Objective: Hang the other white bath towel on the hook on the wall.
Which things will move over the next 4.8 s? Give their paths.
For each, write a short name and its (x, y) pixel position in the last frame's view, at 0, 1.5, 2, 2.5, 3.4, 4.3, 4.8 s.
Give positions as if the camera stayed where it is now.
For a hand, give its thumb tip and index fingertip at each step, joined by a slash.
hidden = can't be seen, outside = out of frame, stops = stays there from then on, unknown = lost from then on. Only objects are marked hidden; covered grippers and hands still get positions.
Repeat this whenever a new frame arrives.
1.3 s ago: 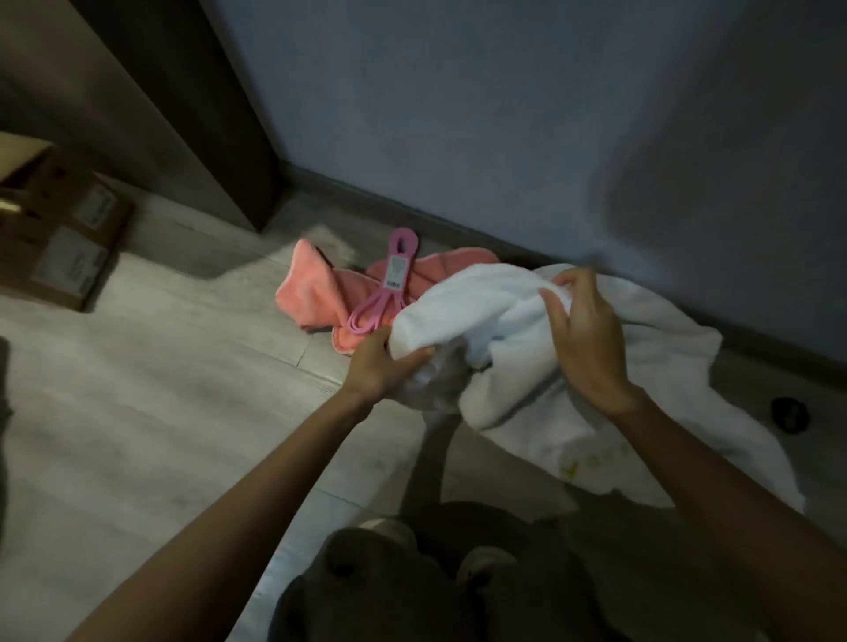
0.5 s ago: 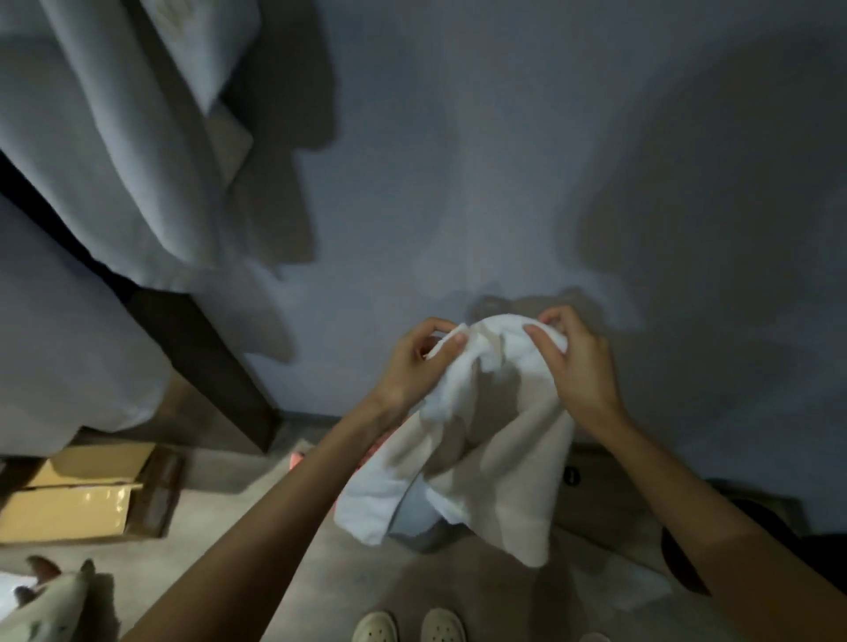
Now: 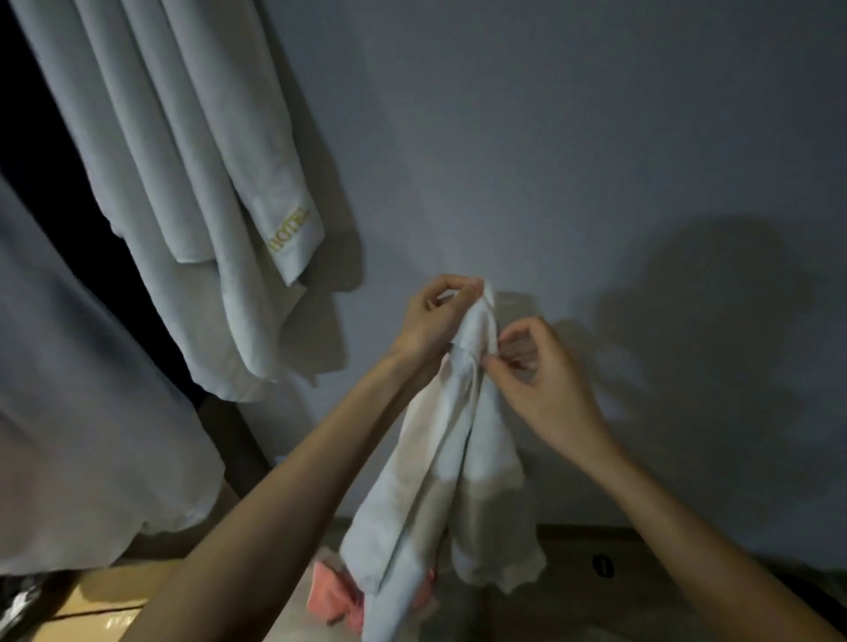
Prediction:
white bath towel: (447, 477) (532, 420) (513, 369) (521, 437) (433, 379) outside outside
left hand: (477, 290)/(480, 294) (469, 229)/(467, 235) (479, 195)/(478, 167) (396, 238)/(389, 250) (459, 89)/(457, 90) outside outside
right hand: (482, 362)/(499, 345) (594, 225)/(606, 230) (631, 150)/(646, 154) (595, 152)/(600, 159) (542, 141)/(533, 154) outside outside

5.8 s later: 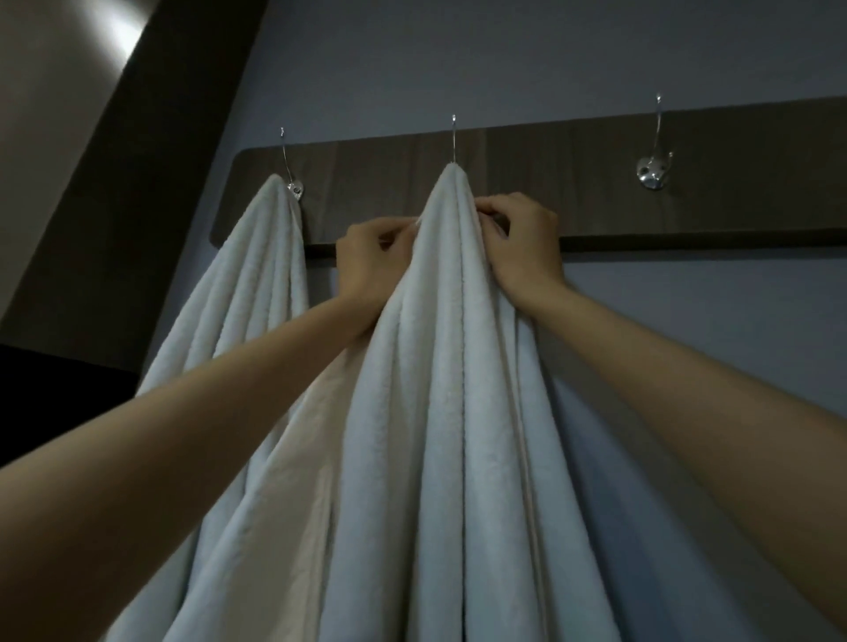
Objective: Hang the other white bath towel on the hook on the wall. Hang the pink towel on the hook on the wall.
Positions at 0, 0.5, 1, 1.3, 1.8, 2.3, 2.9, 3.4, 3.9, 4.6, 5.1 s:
white bath towel: (437, 437) (439, 540) outside outside outside outside hidden hidden hidden hidden hidden
left hand: (417, 225)/(426, 226) (436, 358)/(402, 303) outside/(396, 565) outside outside outside unknown
right hand: (480, 213)/(468, 205) (472, 326)/(479, 280) (495, 589)/(501, 498) outside/(547, 630) outside outside unknown

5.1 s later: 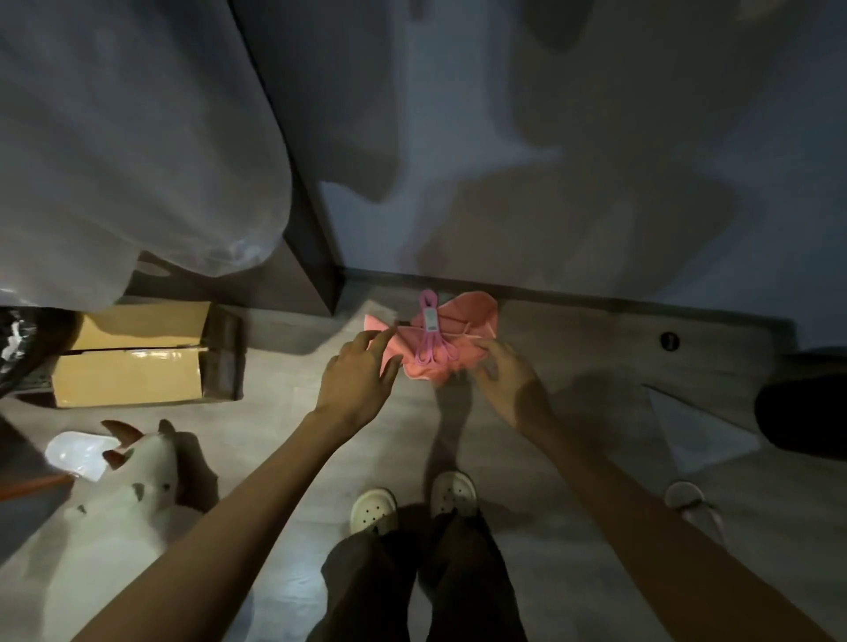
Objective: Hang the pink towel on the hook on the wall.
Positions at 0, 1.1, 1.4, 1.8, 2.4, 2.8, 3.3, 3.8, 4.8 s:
pink towel: (443, 339) (427, 345) (427, 347) (430, 348) (448, 356) (552, 328) outside hidden hidden
bundled pink resistance band with label: (431, 326) (429, 331) (455, 331) (452, 347) (489, 343) (685, 315) hidden hidden hidden
left hand: (399, 354)/(393, 326) (405, 349)/(403, 329) (402, 351)/(404, 332) (401, 356)/(403, 339) (430, 333)/(427, 320) (549, 277)/(539, 236) unknown
right hand: (475, 369)/(469, 346) (417, 335)/(435, 325) (445, 340)/(463, 332) (447, 361)/(461, 360) (481, 363)/(501, 349) (648, 375)/(711, 343) unknown

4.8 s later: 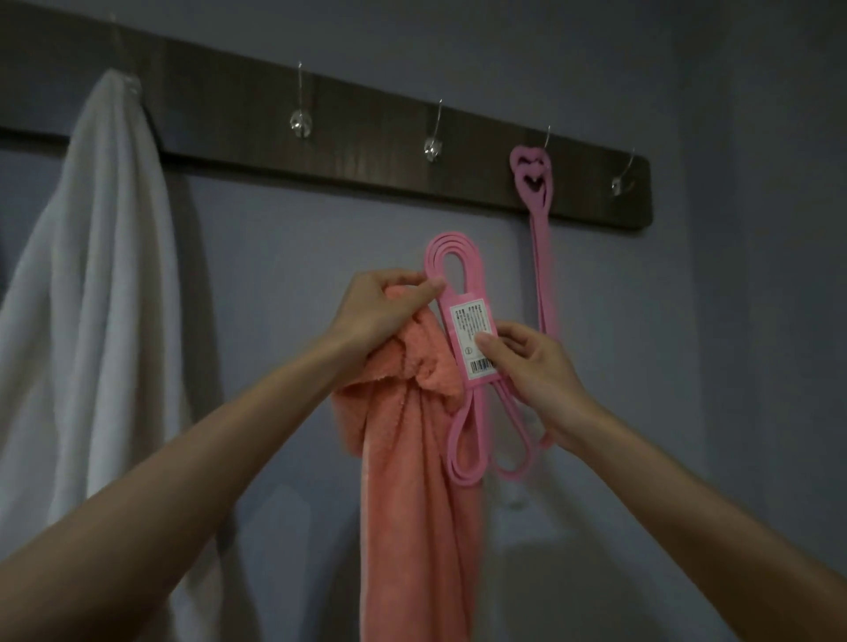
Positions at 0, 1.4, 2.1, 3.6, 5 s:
pink towel: (413, 463) (553, 322) (555, 330) (422, 462) outside
bundled pink resistance band with label: (474, 351) (637, 228) (627, 242) stops
left hand: (445, 279)/(436, 275) (567, 241)/(556, 234) (564, 242)/(555, 236) (351, 321)/(335, 318) (263, 413)/(252, 428)
right hand: (481, 338)/(472, 329) (641, 215)/(647, 202) (631, 234)/(635, 226) (448, 307)/(453, 307) (388, 445)/(403, 455)

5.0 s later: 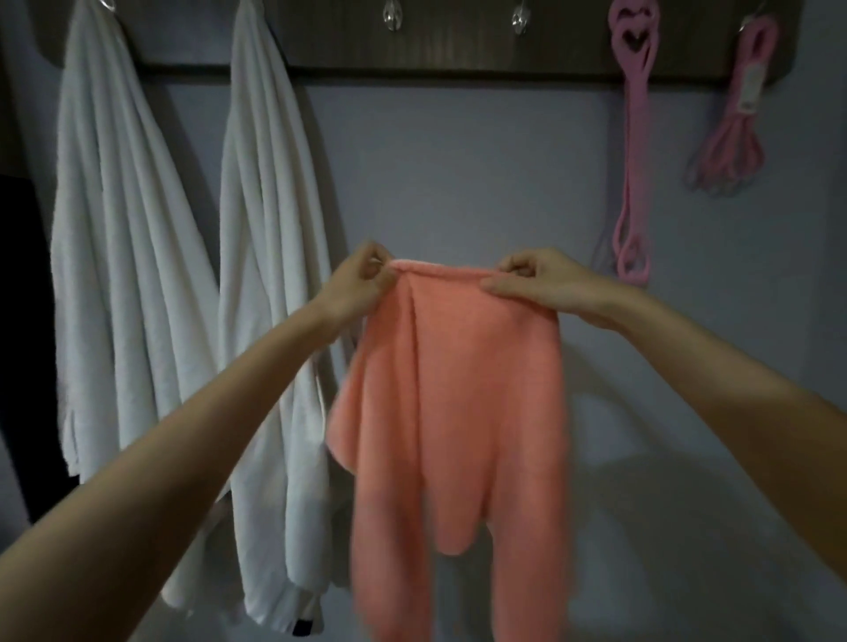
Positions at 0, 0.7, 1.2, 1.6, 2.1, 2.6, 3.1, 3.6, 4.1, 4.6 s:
pink towel: (461, 430) (435, 409) (415, 336) (395, 282) (420, 271) (413, 287) (412, 291) (434, 258) (423, 214) (421, 197)
left hand: (396, 264)/(391, 270) (389, 257)/(389, 263) (383, 167)/(378, 173) (404, 116)/(406, 121) (397, 124)/(402, 129) (387, 120)/(392, 123) (389, 112)/(387, 112) (397, 53)/(405, 77) (404, 40)/(400, 41) (392, 7)/(387, 6)
right hand: (481, 285)/(491, 292) (402, 224)/(397, 226) (416, 197)/(414, 202) (402, 156)/(389, 158) (406, 153)/(386, 157) (398, 153)/(394, 160) (398, 147)/(399, 149) (408, 112)/(408, 111) (407, 74)/(405, 74) (397, 30)/(401, 30)

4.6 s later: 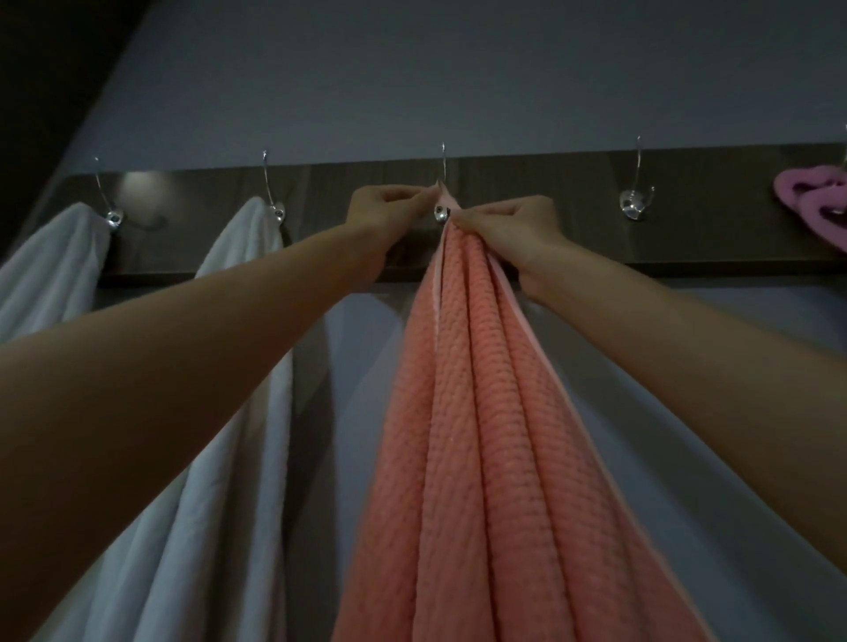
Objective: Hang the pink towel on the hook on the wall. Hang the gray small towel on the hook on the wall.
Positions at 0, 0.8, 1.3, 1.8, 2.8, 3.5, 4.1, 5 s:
pink towel: (490, 463) (502, 472) (464, 507) (462, 573) outside outside hidden hidden
left hand: (442, 188)/(436, 194) (448, 225)/(440, 228) (441, 269)/(437, 277) (404, 428)/(381, 407) unknown
right hand: (448, 213)/(455, 217) (457, 237)/(466, 235) (446, 285)/(460, 266) (493, 368)/(473, 350) unknown

